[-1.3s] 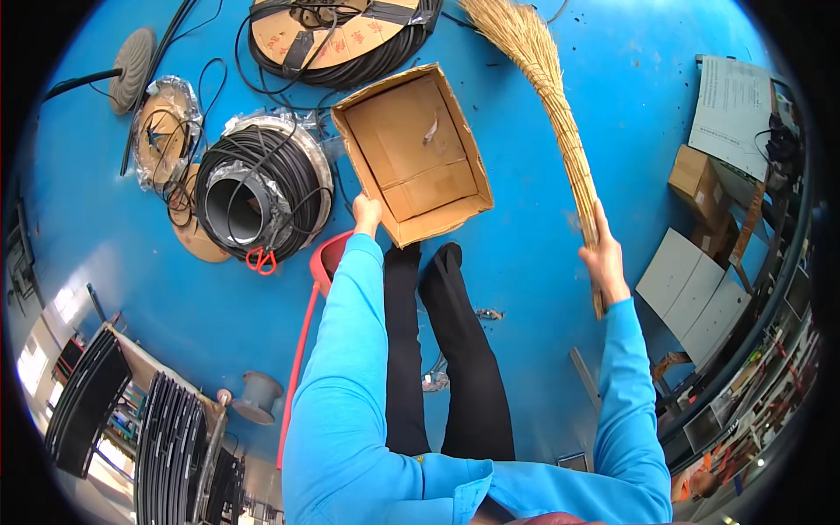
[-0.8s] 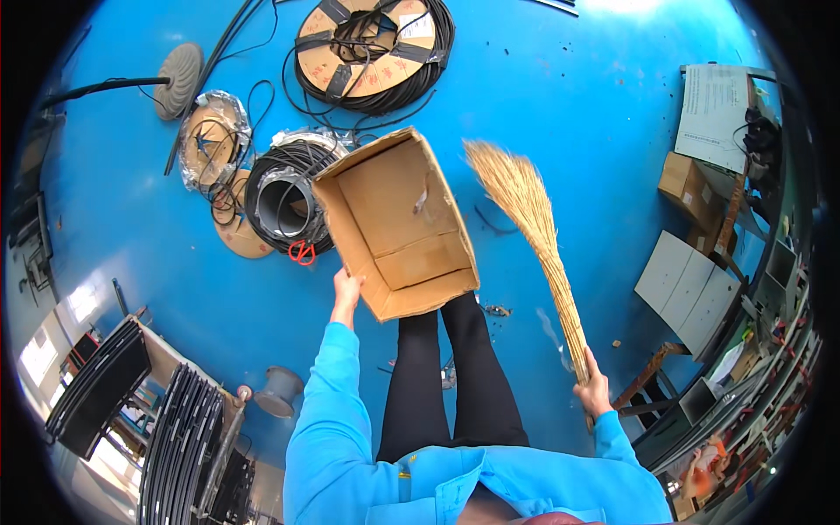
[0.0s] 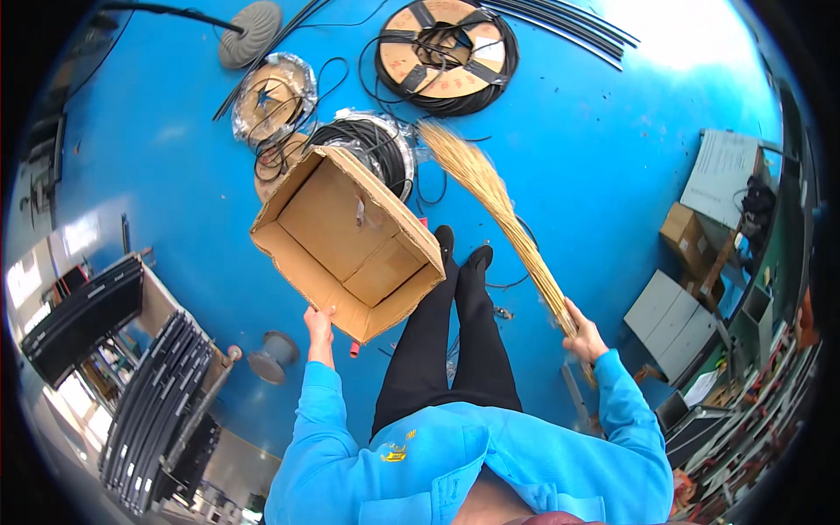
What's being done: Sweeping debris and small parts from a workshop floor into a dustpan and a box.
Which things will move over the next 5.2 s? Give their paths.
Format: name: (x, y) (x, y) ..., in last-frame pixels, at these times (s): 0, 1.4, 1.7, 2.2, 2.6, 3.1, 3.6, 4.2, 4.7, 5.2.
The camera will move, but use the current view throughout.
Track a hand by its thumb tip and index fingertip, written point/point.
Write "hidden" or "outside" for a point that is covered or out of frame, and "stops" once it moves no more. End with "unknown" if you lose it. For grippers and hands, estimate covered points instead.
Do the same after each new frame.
open cardboard box: (348, 244) (326, 263) (312, 266) (298, 257) (289, 257) (274, 247) (273, 242) (269, 239) (275, 260) (283, 244)
straw broom: (512, 230) (438, 160) (453, 165) (453, 186) (492, 210) (538, 242) (538, 224) (471, 188) (512, 183) (509, 178)
left hand: (330, 309)/(324, 300) (332, 338)/(324, 331) (319, 341)/(311, 334) (309, 333)/(301, 326) (306, 333)/(297, 327) (305, 328)/(300, 321) (305, 326)/(303, 320) (303, 321)/(303, 314) (313, 332)/(311, 326) (314, 323)/(313, 318)
right hand: (568, 344)/(566, 300) (492, 216)/(493, 194) (506, 199)/(500, 197) (507, 252)/(507, 230) (539, 264)/(536, 254) (564, 336)/(573, 302) (563, 312)/(571, 275) (495, 256)/(495, 217) (564, 242)/(553, 220) (556, 238)/(545, 206)

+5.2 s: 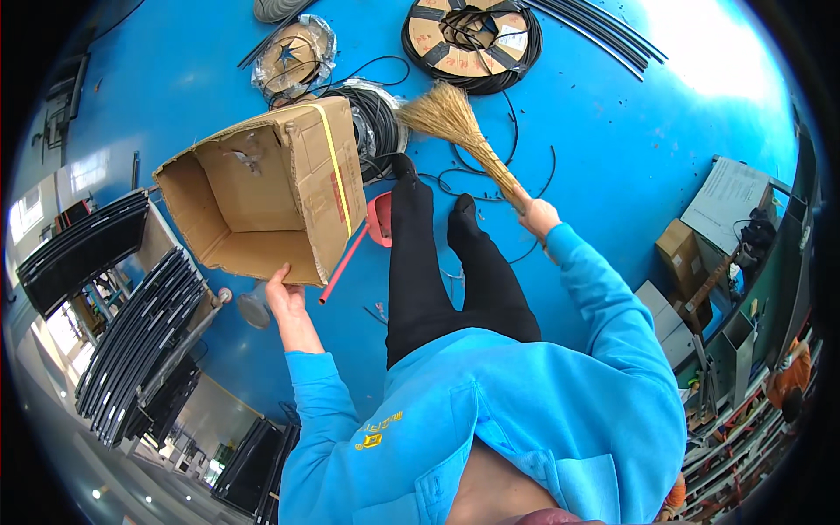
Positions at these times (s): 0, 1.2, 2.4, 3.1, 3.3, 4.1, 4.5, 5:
open cardboard box: (265, 194) (267, 197) (272, 208) (282, 214) stops
straw broom: (486, 157) (458, 154) (500, 143) (408, 35) (387, 18) (424, 24) (480, 62) (391, 42)
left hand: (283, 268)/(283, 263) (290, 266)/(290, 262) (296, 272)/(296, 269) (306, 276)/(299, 274) (308, 278)/(303, 276) (307, 273)/(303, 273) stops
right hand: (526, 221)/(519, 189) (484, 219)/(484, 186) (575, 185)/(552, 168) (446, 68)/(445, 48) (410, 38)/(408, 25) (498, 41)/(476, 26) (561, 73)/(529, 53) (482, 35)/(450, 29)

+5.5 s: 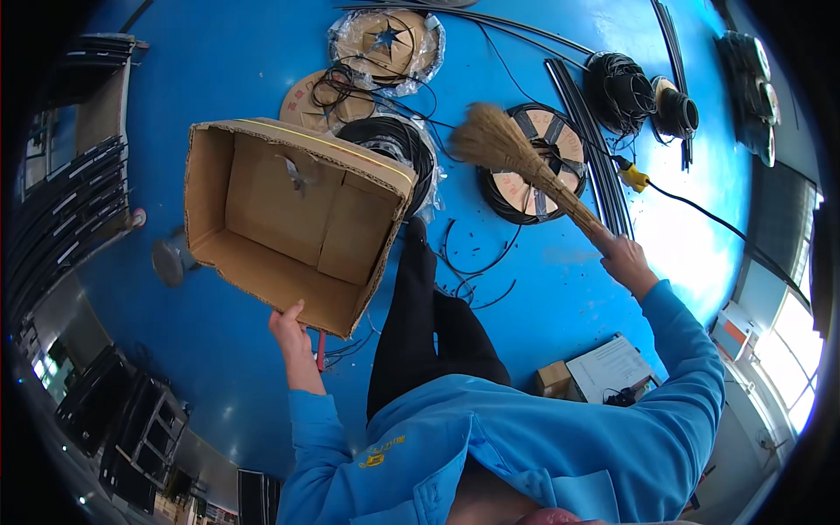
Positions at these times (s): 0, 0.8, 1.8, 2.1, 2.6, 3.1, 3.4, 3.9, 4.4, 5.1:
open cardboard box: (297, 220) (297, 217) (295, 220) (289, 218) (293, 217) (292, 216) (312, 215) (333, 218) (332, 228) (304, 229)
straw broom: (547, 184) (527, 226) (519, 224) (538, 292) (493, 218) (474, 335) (467, 328) (466, 382) (462, 311) (464, 302)
left hand: (296, 301)/(289, 298) (297, 297)/(290, 292) (298, 300)/(291, 295) (295, 297)/(287, 290) (280, 299)/(275, 290) (265, 300)/(263, 291) (267, 298)/(267, 288) (270, 295)/(271, 284) (275, 309)/(275, 298) (266, 307)/(265, 299)
right hand: (607, 249)/(593, 220) (580, 283)/(564, 258) (555, 287)/(547, 266) (558, 360)/(560, 331) (513, 267)/(490, 253) (476, 381)/(462, 369) (471, 374)/(464, 354) (447, 430)/(453, 409) (437, 360)/(449, 342) (449, 359)/(462, 333)

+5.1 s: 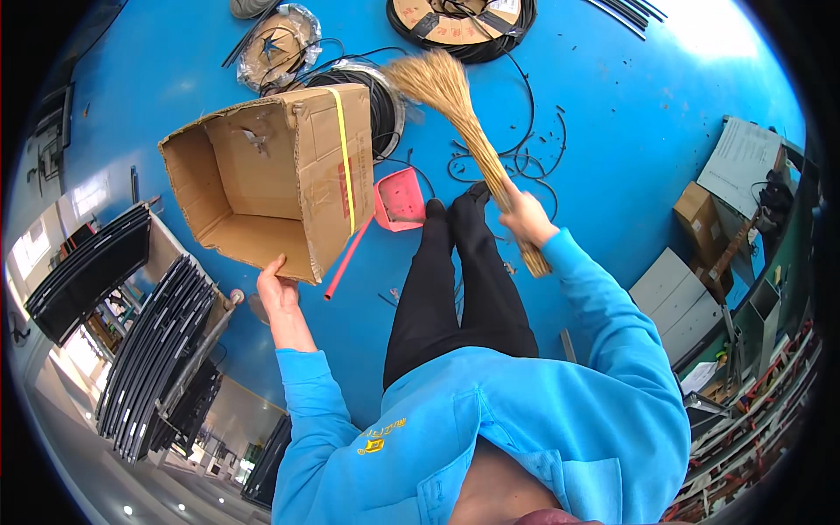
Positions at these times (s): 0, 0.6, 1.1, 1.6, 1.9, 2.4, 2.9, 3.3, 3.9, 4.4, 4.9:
open cardboard box: (270, 181) (262, 192) (263, 183) (273, 174) (289, 164) (322, 137) (343, 124) (354, 120) (354, 120) (362, 93) (364, 92)
straw broom: (478, 147) (523, 90) (531, 163) (540, 166) (515, 220) (464, 221) (438, 200) (468, 231) (479, 219) (512, 252) (502, 260)
loose end of reeled black rubber strip: (532, 105) (532, 105) (532, 105) (532, 105) (532, 105) (532, 105) (532, 105) (532, 105) (532, 105) (532, 105) (506, 109)
left hand: (279, 258)/(278, 253) (285, 266)/(281, 261) (280, 261)/(276, 257) (270, 244)/(265, 238) (277, 222)/(274, 216) (300, 188)/(300, 179) (317, 171)/(317, 163) (348, 172)/(343, 163) (351, 167)/(347, 161) (387, 143)/(383, 141) (446, 158)/(448, 149)
right hand: (510, 218)/(505, 181) (596, 134)/(566, 113) (583, 229)/(569, 197) (555, 243)/(565, 206) (514, 309)/(529, 277) (466, 333)/(483, 294) (417, 293)/(448, 258) (443, 357)/(464, 325) (432, 334)/(457, 309) (431, 359)/(463, 345) (417, 357)/(444, 348)

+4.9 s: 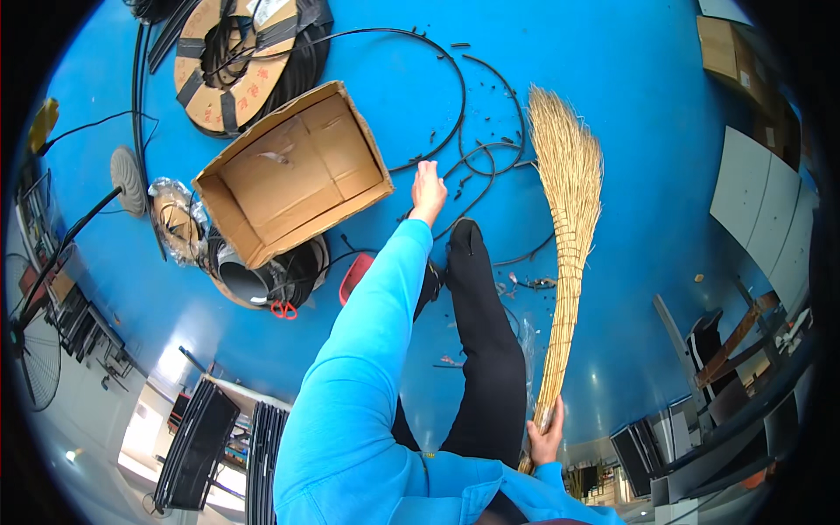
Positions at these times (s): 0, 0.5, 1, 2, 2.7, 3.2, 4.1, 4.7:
straw broom: (572, 256) (575, 251) (581, 241) (589, 279) (590, 290) (586, 295) (578, 304) (581, 321)
bunch of black rubber strip offcuts: (492, 160) (492, 160) (492, 160) (492, 164) (505, 178) (532, 212) (546, 249) (252, 379)
loose end of reeled black rubber strip: (461, 81) (458, 94) (442, 93) hidden hidden hidden hidden hidden
left hand: (438, 180)/(433, 169) (441, 177)/(440, 172) (445, 176)/(441, 168) (429, 217)/(430, 208) (502, 190)/(495, 181) (536, 220)/(530, 217) (545, 266)/(543, 261) (252, 381)/(254, 391)
right hand: (529, 425)/(557, 399) (530, 408)/(559, 387) (542, 403)/(566, 381) (549, 419)/(568, 397) (529, 419)/(538, 408) unknown

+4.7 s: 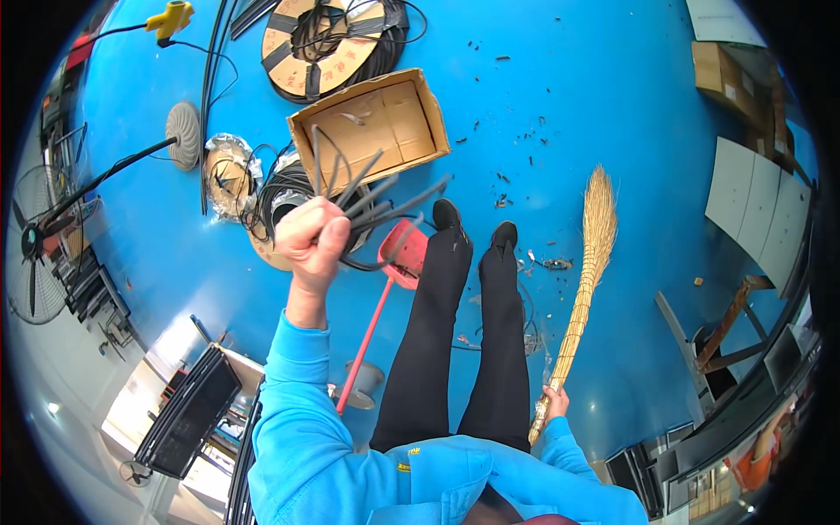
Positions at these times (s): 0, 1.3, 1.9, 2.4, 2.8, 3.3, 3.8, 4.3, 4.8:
open cardboard box: (370, 129) (381, 136) (364, 236) (342, 284) (315, 312) (293, 341) (299, 347) (293, 315) (329, 243)
straw broom: (585, 291) (556, 133) (515, 134) (581, 218) (595, 140) (523, 175) (557, 210) (515, 221) (539, 319)
bunch of black rubber strip offcuts: (361, 203) (254, 409) stops
left hand: (350, 217)/(343, 235) (364, 197)/(369, 200) (344, 299)/(341, 294) (338, 360)/(336, 353) (330, 389)/(330, 383) (327, 412)/(327, 406) (329, 413)/(330, 408) (317, 395)/(319, 388) (331, 308)/(330, 299)
right hand: (547, 390)/(549, 387) (573, 265)/(594, 227) (552, 224)/(555, 180) (636, 304)/(637, 262) (635, 245)/(637, 196) (598, 259)/(586, 209) (644, 268)/(618, 221) (591, 287)/(570, 253) (565, 422)/(576, 385)

